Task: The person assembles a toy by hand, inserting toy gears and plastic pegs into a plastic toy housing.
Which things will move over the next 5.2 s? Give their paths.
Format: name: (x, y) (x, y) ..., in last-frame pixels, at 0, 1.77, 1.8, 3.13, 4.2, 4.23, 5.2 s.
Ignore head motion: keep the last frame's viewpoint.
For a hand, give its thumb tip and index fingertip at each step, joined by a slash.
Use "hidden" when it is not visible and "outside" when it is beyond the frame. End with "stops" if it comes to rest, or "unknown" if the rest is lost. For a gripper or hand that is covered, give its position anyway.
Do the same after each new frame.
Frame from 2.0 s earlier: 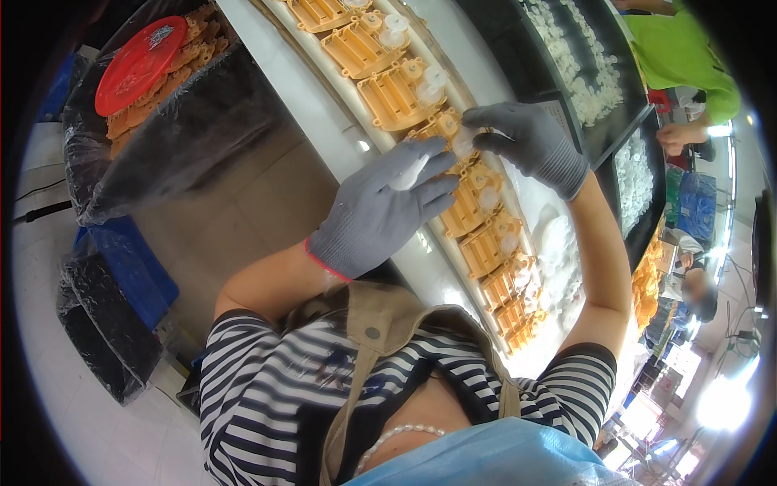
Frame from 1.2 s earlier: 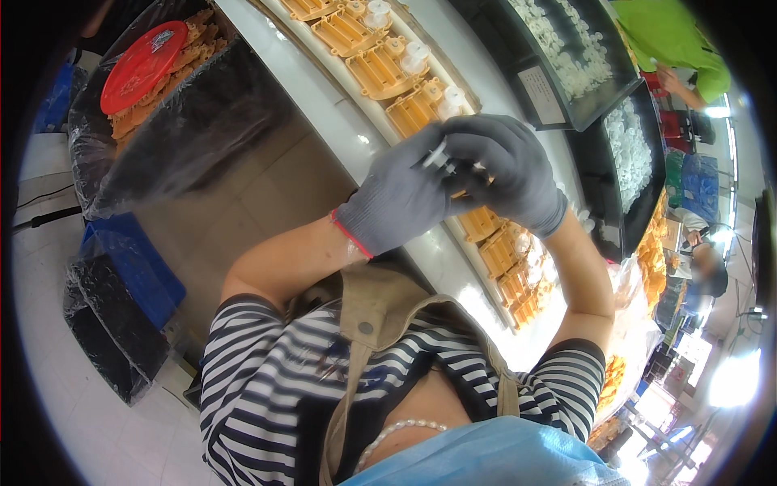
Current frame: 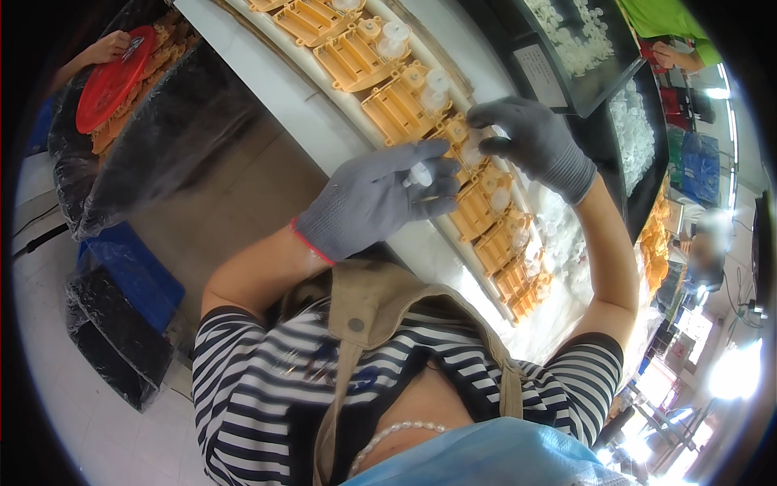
left hand: (407, 147)/(445, 149) (459, 250)/(480, 238) (458, 250)/(480, 238) (439, 226)/(467, 214) (393, 133)/(401, 105) (417, 139)/(426, 113) (237, 248)/(237, 247)
right hand: (488, 142)/(472, 114) (514, 184)/(504, 169) (514, 184)/(504, 169) (529, 174)/(526, 158) outside (394, 17)/outside (252, 165)/(252, 161)

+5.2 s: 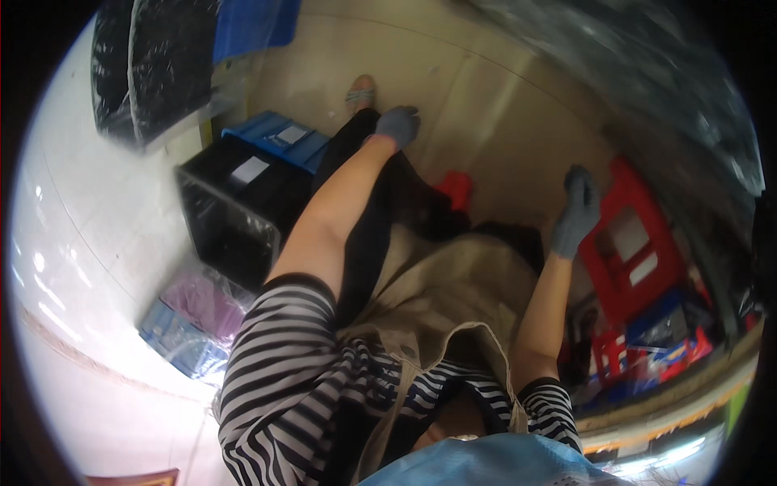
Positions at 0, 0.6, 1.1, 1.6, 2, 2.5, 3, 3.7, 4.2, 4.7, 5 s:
small white gear with shaft: hidden (336, 113) (321, 94) (302, 71) (394, 104) hidden hidden hidden hidden hidden hidden
small white gear with shaft: hidden (439, 67) (441, 102) (443, 144) (448, 162) outside hidden hidden hidden hidden hidden
white plastic gear: hidden hidden hidden hidden hidden hidden hidden outside (542, 478) (549, 472) (546, 462)
left hand: (417, 117)/(414, 110) (322, 123)/(319, 114) (333, 122)/(336, 119) (310, 76)/(306, 74) (395, 105)/(394, 96) (506, 392)/(530, 376) (537, 466)/(550, 459) (558, 465)/(570, 462) (610, 271)/(628, 246) (682, 259)/(696, 246) (632, 410)/(653, 403)
right hand: (578, 176)/(579, 164) (449, 83)/(456, 74) (438, 75)/(437, 67) (432, 141)/(442, 138) (426, 167)/(444, 146) outside outside outside (536, 485)/(552, 478) (543, 478)/(560, 470) (537, 465)/(553, 461)

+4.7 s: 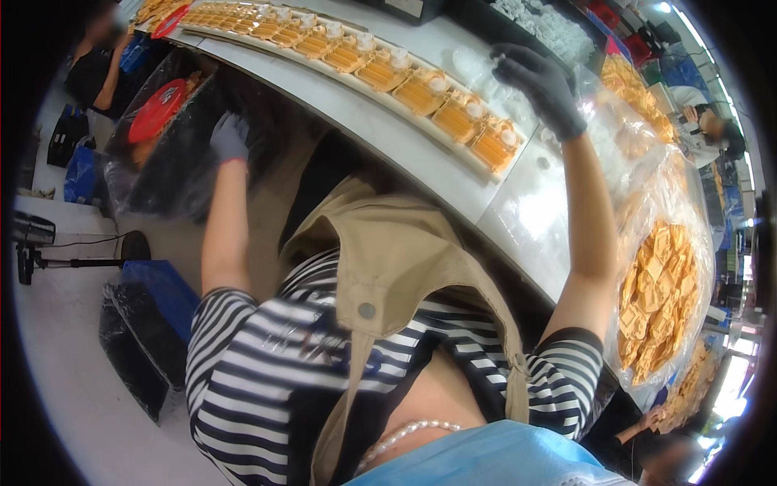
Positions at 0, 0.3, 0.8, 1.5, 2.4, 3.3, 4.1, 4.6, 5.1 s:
white plastic gear: (497, 61) (482, 78) (449, 75) (446, 87) hidden hidden hidden hidden hidden
white plastic gear: hidden hidden hidden hidden hidden (489, 24) (476, 100) stops
left hand: (228, 117)/(227, 110) (239, 100)/(235, 90) (309, 62)/(307, 49) (328, 65)/(327, 48) (320, 63)/(326, 46) (431, 62)/(442, 54) (453, 148)/(469, 142) stops
right hand: (498, 60)/(489, 48) (489, 88)/(485, 69) (460, 81)/(449, 61) (457, 89)/(438, 75) (493, 36)/(486, 29) (508, 37)/(505, 29) (493, 115)/(480, 96) (489, 117)/(472, 100) (487, 113)/(471, 101)

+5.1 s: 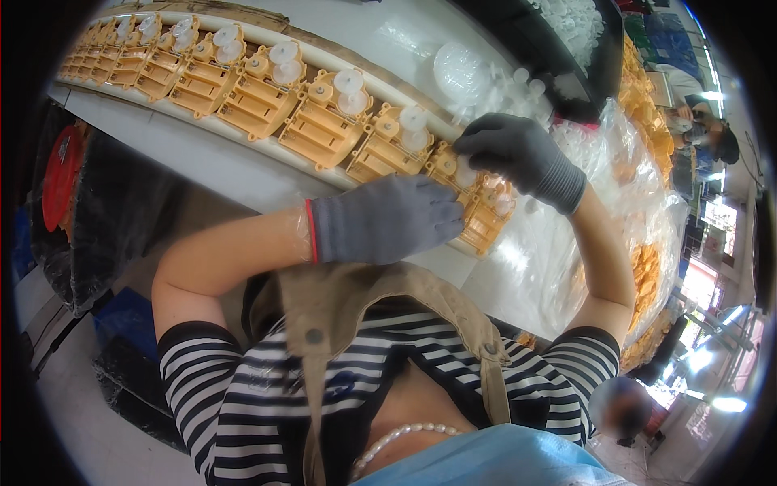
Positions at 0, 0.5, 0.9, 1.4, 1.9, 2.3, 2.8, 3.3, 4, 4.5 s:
white plastic gear: hidden hidden hidden hidden (547, 36) (538, 120) (515, 211) (509, 196) (503, 197) (507, 190)
left hand: (435, 236)/(456, 221) (438, 232)/(464, 224) (451, 221)/(468, 211) (460, 211)/(486, 196) (471, 182)/(506, 142) (480, 231)/(504, 213) (475, 249)/(499, 233) (477, 266)/(493, 255) (467, 247)/(486, 234) (465, 250)/(480, 242)
right hand: (479, 162)/(459, 144) (562, 15)/(554, 3) (556, 17)/outside (546, 28)/(532, 19) (548, 55)/(544, 20) (492, 233)/(495, 217) (521, 212)/(531, 196) (518, 197)/(513, 182) (514, 191)/(506, 182) (553, 155)/(549, 145)

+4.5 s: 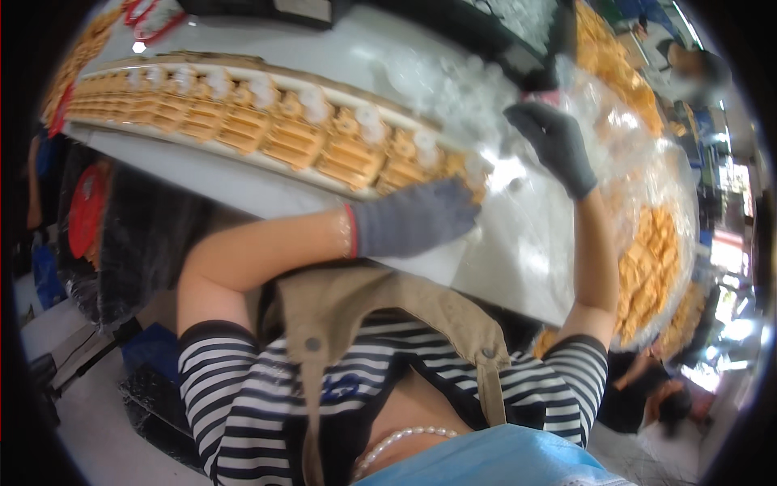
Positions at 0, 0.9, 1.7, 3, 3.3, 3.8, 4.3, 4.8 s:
left hand: (451, 231)/(466, 222) (339, 6)/(346, 4) outside outside outside outside outside outside
right hand: (520, 125)/(515, 118) (509, 131)/(507, 119) (495, 122)/(492, 110) (323, 8)/(309, 13) (311, 0)/(306, 6) (326, 7)/(320, 11) outside outside

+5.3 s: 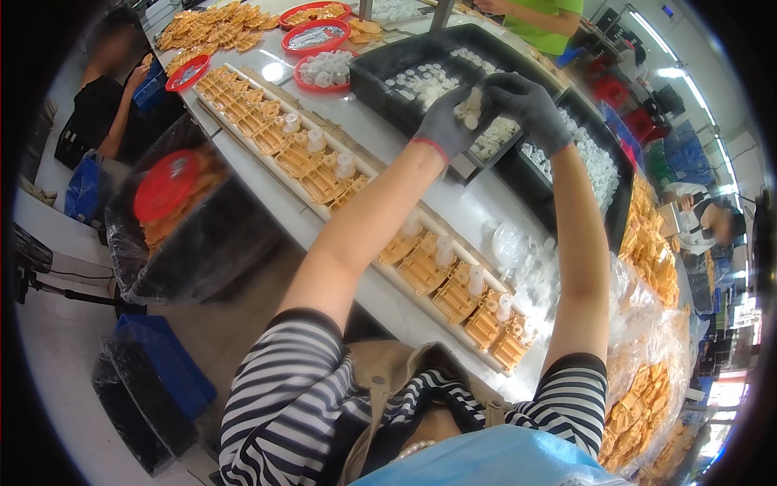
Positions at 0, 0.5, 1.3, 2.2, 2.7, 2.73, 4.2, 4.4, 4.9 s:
handful of cream gears: (470, 109) (446, 145) (343, 206) (287, 179) (286, 179) (285, 180) (308, 176) (312, 181) (304, 179)
cream plastic gear: hidden hidden (385, 176) (304, 121) (304, 121) (302, 121) (275, 126) stops
cream plastic gear: hidden hidden hidden (292, 154) (291, 156) (290, 156) (311, 140) stops
left hand: (465, 88)/(478, 89) (436, 117)/(448, 118) (334, 184)/(349, 175) (271, 169)/(284, 158) (270, 170)/(281, 159) (269, 171)/(281, 158) (293, 160)/(309, 149) (299, 163)/(316, 153) (289, 167)/(303, 156)
right hand: (489, 89)/(483, 82) (480, 108)/(475, 100) (379, 180)/(371, 174) (302, 111)/(295, 104) (301, 112)/(293, 104) (300, 112)/(292, 105) (320, 155)/(311, 146) (332, 161)/(328, 149) (326, 130)/(314, 114)

